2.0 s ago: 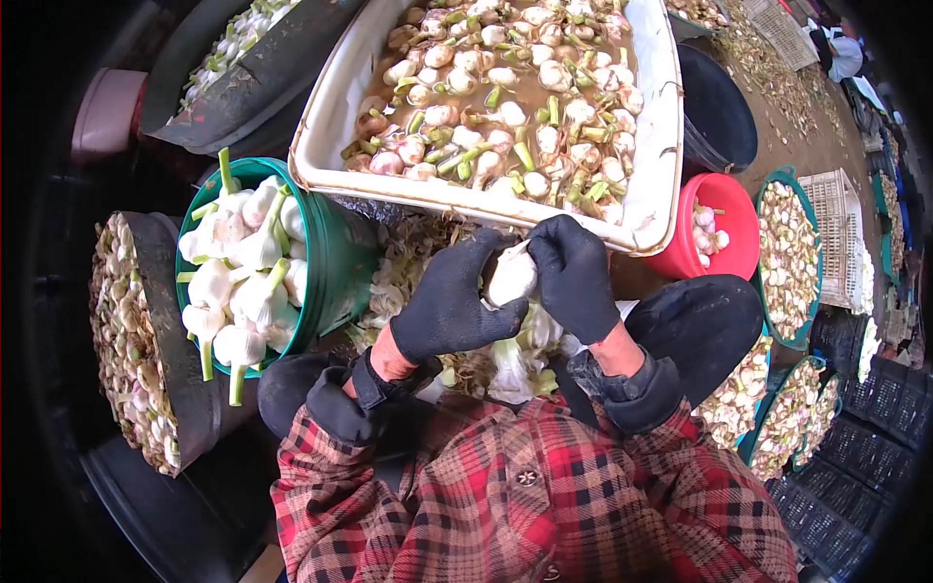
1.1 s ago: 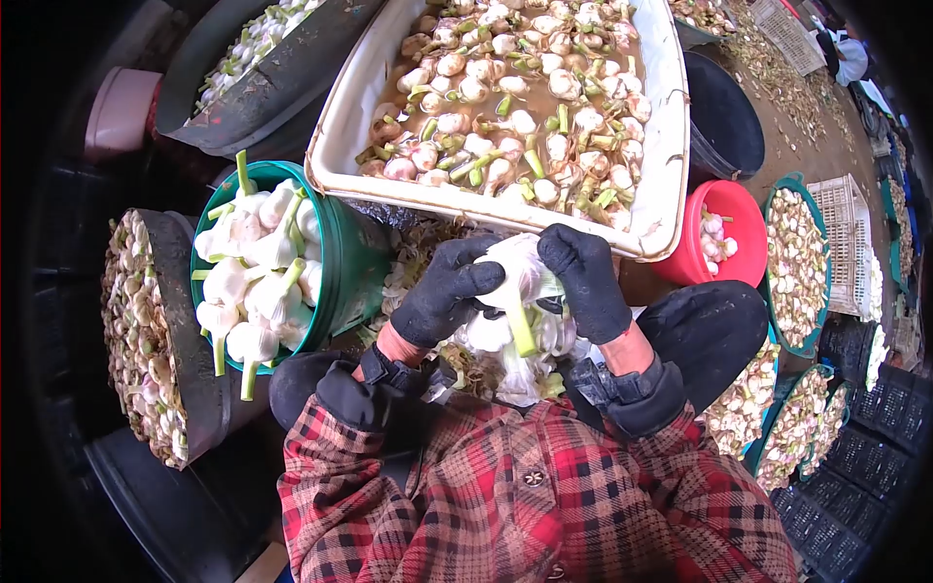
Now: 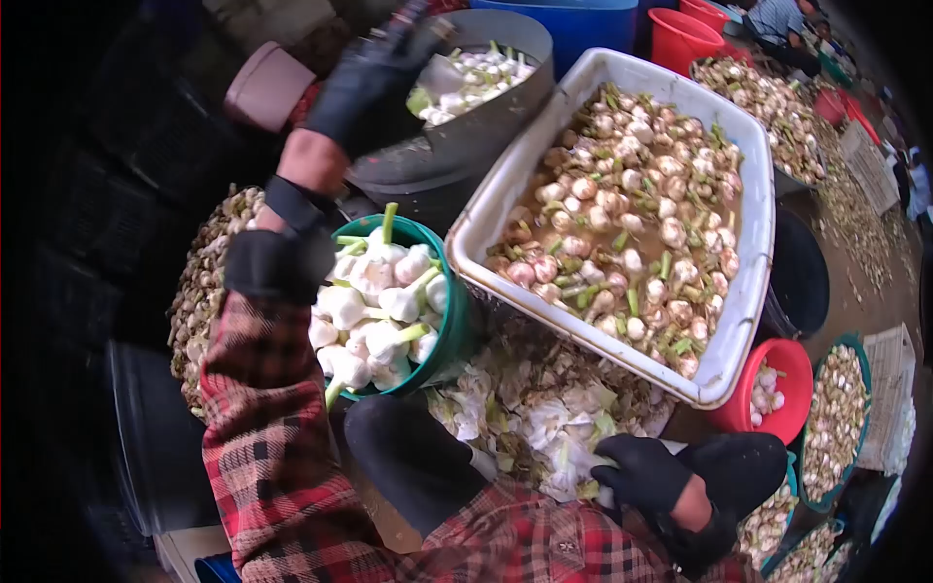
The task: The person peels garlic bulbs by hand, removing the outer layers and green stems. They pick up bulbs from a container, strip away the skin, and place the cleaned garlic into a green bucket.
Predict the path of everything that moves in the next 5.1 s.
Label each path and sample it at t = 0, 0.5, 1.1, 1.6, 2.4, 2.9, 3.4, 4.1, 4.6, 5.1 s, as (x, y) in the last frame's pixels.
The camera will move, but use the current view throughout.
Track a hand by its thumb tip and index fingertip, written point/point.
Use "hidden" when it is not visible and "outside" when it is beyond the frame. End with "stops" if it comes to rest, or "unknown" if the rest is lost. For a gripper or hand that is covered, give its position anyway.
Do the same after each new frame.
garlic bulb with green stem: (631, 261) (633, 258) (634, 270) (583, 308) (587, 325) (586, 332) (596, 345) (596, 337) (596, 347) (604, 361)
left hand: (424, 92)/(443, 36) (619, 419)/(625, 390) (605, 348)/(598, 301) (585, 322)/(581, 292) (583, 337)/(581, 306) (582, 346)/(583, 315) (597, 360)/(604, 325) (595, 348)/(593, 313) (594, 361)/(601, 329) (597, 363)/(608, 323)
right hand: (598, 474)/(601, 455) (633, 274)/(633, 250) (620, 274)/(635, 256) (619, 319)/(624, 307) (611, 339)/(614, 335) (610, 340)/(610, 335) (642, 340)/(644, 341) (622, 350)/(629, 342) (624, 359)/(629, 358) (677, 360)/(677, 355)

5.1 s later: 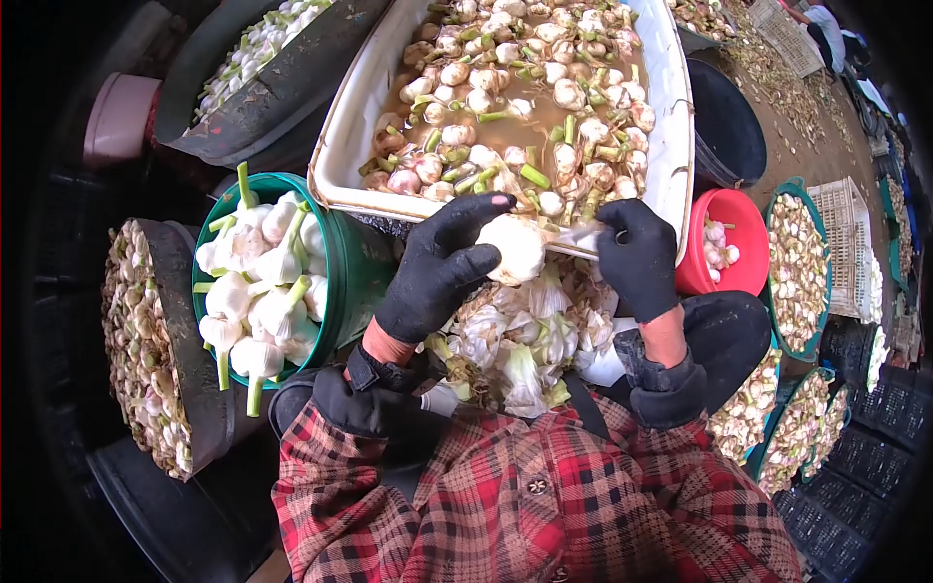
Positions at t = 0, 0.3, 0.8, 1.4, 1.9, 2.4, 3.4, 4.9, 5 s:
garlic bulb with green stem: (512, 248) (515, 240) (513, 262) (520, 259) (527, 271) (519, 255) (486, 271) (485, 284) (481, 279)
left hand: (502, 252)/(505, 200) (500, 247)/(509, 202) (538, 285)/(523, 245) (538, 278)/(521, 217) (539, 310)/(541, 227) (530, 278)/(516, 224) (489, 293)/(508, 239) (493, 234)/(485, 204) (488, 232)/(475, 199)
right hand: (609, 225)/(607, 220) (553, 244)/(551, 219) (543, 259)/(547, 255) (550, 253)/(553, 249) (553, 246)/(554, 246) (554, 237)/(554, 242) (620, 221)/(620, 219) (511, 243)/(497, 180) (507, 231)/(506, 183)

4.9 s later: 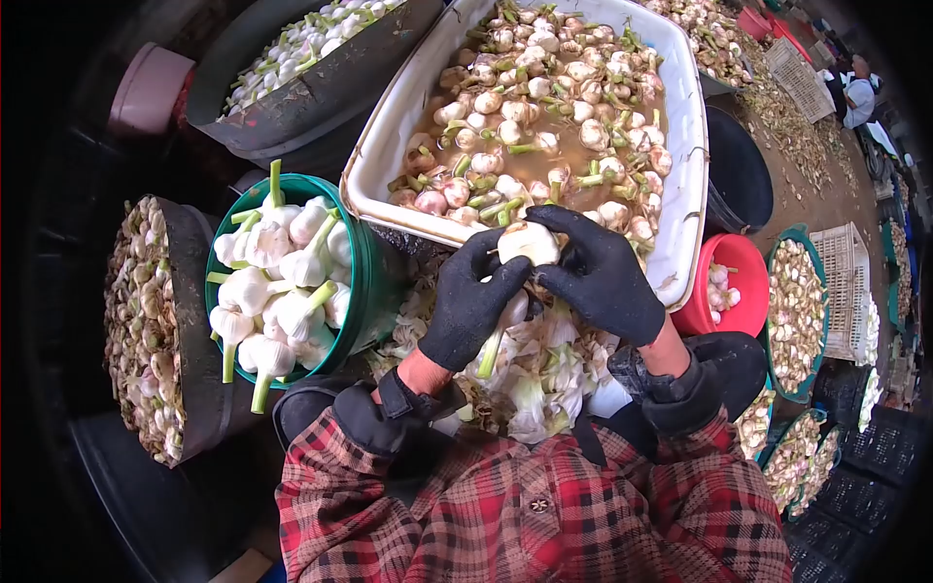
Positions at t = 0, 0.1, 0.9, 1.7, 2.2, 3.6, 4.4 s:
garlic bulb with green stem: (512, 309) (508, 305) (504, 313) (507, 332) (513, 348) (484, 362) (517, 345)
garlic bulb with green stem: (528, 246) (521, 242) (533, 264) (543, 284) (543, 297) (543, 313) (554, 311)
left hand: (524, 264)/(517, 234) (520, 261)/(508, 229) (527, 277)/(522, 241) (536, 324)/(542, 278) (555, 310)/(553, 308) (553, 347)/(551, 273) (559, 340)/(557, 285)
right hand: (541, 274)/(535, 213) (540, 262)/(543, 217) (595, 255)/(591, 254) (573, 286)/(575, 271) (570, 298)/(571, 286) (569, 301)/(571, 292) (579, 283)/(575, 283)

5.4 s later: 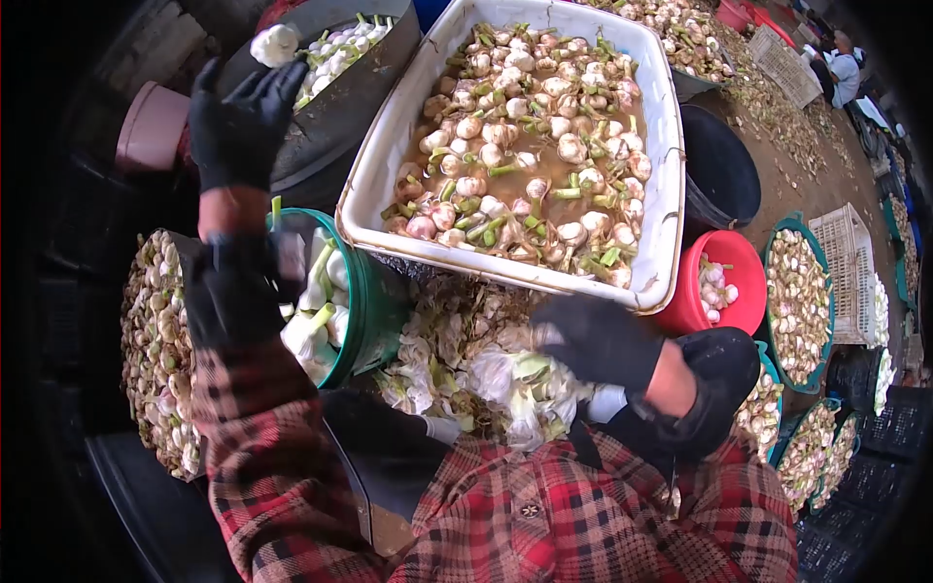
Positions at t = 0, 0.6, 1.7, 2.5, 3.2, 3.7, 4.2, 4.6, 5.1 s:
garlic bulb with green stem: hidden (565, 204) (499, 264) (507, 275) (521, 306) (517, 299) (526, 319) (533, 314) (517, 299)
left hand: (232, 67)/(272, 52) (526, 290)/(543, 280) (506, 288)/(486, 253) (492, 289)/(498, 240) (531, 331)/(525, 282) (519, 323)/(524, 296) (531, 340)/(535, 305) (538, 350)/(540, 298) (514, 309)/(511, 264)
right hand: (542, 348)/(539, 319) (574, 209)/(574, 203) (529, 273)/(532, 272) (594, 268)/(590, 254) (551, 295)/(553, 289) (544, 314)/(547, 287) (553, 306)/(555, 301) (551, 309)/(553, 297) (573, 286)/(570, 285)

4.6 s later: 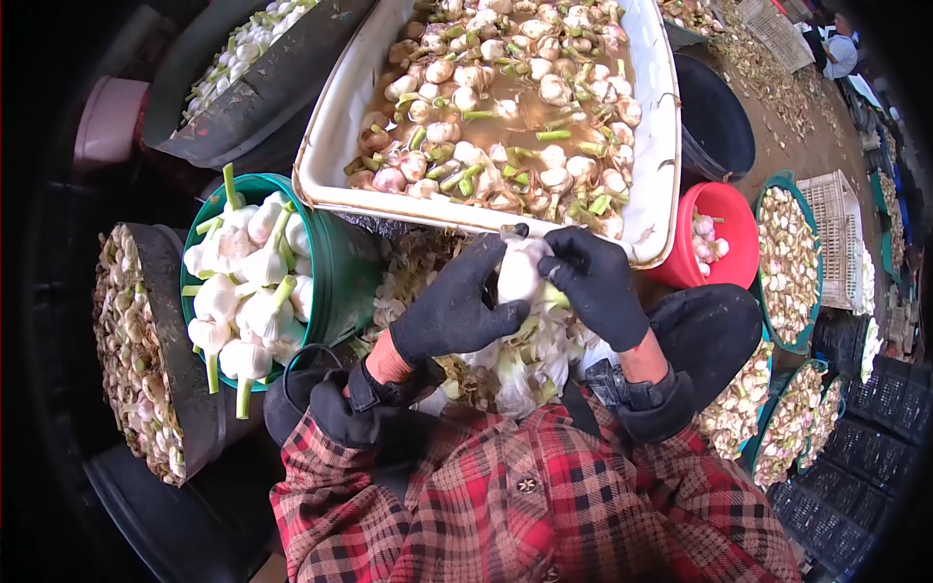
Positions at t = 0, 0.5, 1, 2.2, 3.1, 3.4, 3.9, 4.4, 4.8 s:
garlic bulb with green stem: (522, 271) (503, 254) (490, 270) hidden hidden hidden hidden hidden hidden
large garlic bulb with green stem: hidden hidden hidden hidden (474, 211) (488, 229) (492, 232) (509, 252) (504, 245)
left hand: (530, 314)/(529, 253) (500, 267)/(494, 215) (492, 269)/(495, 240) (548, 319)/(548, 293) (490, 242)/(453, 190) (491, 259)/(463, 209) (494, 260)/(468, 214) (503, 278)/(491, 208) (479, 248)/(490, 200)
right hand: (541, 264)/(544, 251) (565, 238)/(562, 236) (510, 308)/(522, 263) (591, 151)/(592, 143) (520, 219)/(526, 203) (532, 232)/(532, 229) (535, 236)/(538, 232) (589, 216)/(592, 217) (559, 243)/(554, 216)

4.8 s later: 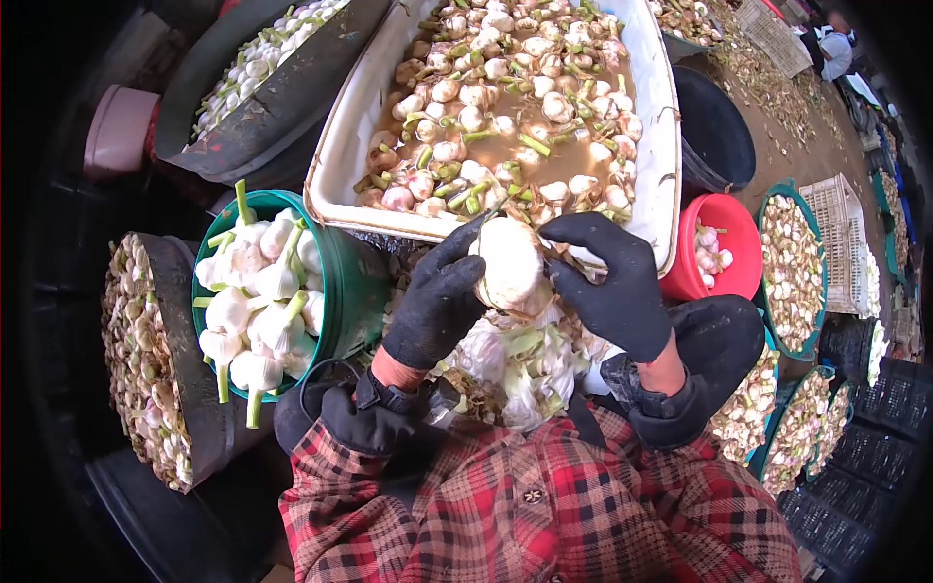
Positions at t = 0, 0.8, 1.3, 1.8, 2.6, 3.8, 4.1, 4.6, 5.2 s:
large garlic bulb with green stem: (509, 262) (527, 310) (526, 292) (486, 263) (725, 100) hidden hidden hidden hidden
large garlic bulb with green stem: hidden hidden hidden hidden hidden hidden (540, 97) (515, 186) (469, 231)
left hand: (484, 265)/(495, 219) (534, 349)/(532, 281) (534, 316)/(520, 259) (481, 267)/(480, 224) (533, 369)/(539, 344) (531, 372)/(536, 347) (529, 363)/(543, 338) (511, 266)/(476, 210) (485, 252)/(458, 215)
right hand: (561, 259)/(556, 234) (551, 277)/(553, 272) (551, 266)/(555, 263) (551, 284)/(559, 273) (744, 117)/(751, 114) (564, 91)/(561, 77) (533, 107)/(540, 87) (514, 173)/(527, 158) (510, 232)/(512, 218)

